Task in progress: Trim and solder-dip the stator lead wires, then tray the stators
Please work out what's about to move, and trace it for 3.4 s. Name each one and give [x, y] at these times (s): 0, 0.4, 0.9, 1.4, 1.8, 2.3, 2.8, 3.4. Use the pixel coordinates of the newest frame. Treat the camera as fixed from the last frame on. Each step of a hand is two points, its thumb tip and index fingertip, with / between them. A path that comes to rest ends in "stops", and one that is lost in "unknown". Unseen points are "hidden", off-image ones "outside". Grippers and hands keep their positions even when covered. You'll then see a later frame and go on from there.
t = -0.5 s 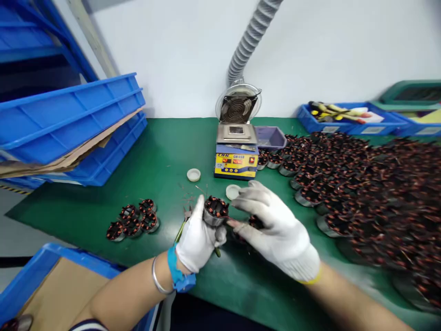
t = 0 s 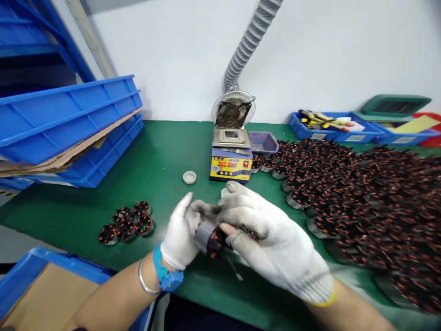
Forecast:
copper-wound stator: [210, 237] [226, 236] [210, 201] [222, 220] [238, 207] [235, 209] [234, 210] [234, 212]
right hand: [227, 223]/[222, 226] [250, 233]/[240, 235] [260, 213]/[256, 204] [240, 222]/[217, 204] [255, 211]/[230, 194] [251, 213]/[227, 195] [248, 214]/[225, 197] [247, 216]/[225, 197]

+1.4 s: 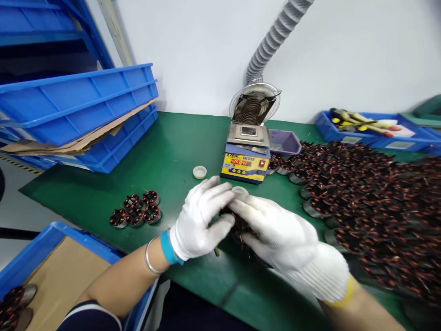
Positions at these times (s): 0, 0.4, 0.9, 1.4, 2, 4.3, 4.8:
copper-wound stator: [231, 217] [249, 206] [246, 207] [244, 209] [245, 211] [257, 111] [257, 109]
left hand: [228, 216]/[232, 197] [217, 202]/[218, 197] [222, 203]/[219, 202] [227, 208]/[224, 207] [225, 223]/[216, 239] [241, 236]/[244, 227] [240, 238]/[246, 230]
right hand: [249, 222]/[227, 200] [267, 212]/[243, 192] [263, 214]/[239, 192] [260, 214]/[237, 194] [259, 217]/[236, 194] [259, 129]/[250, 119] [244, 121]/[259, 114]

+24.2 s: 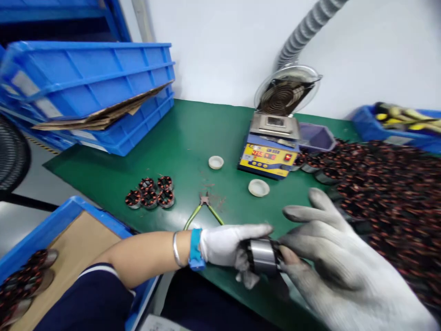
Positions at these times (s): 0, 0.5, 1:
copper-wound stator: [263, 257] [261, 226] [292, 225]
left hand: [276, 228]/[278, 263] [280, 247]/[241, 179] [254, 248]/[243, 254]
right hand: [281, 248]/[282, 252] [258, 238]/[263, 205] [292, 232]/[292, 205]

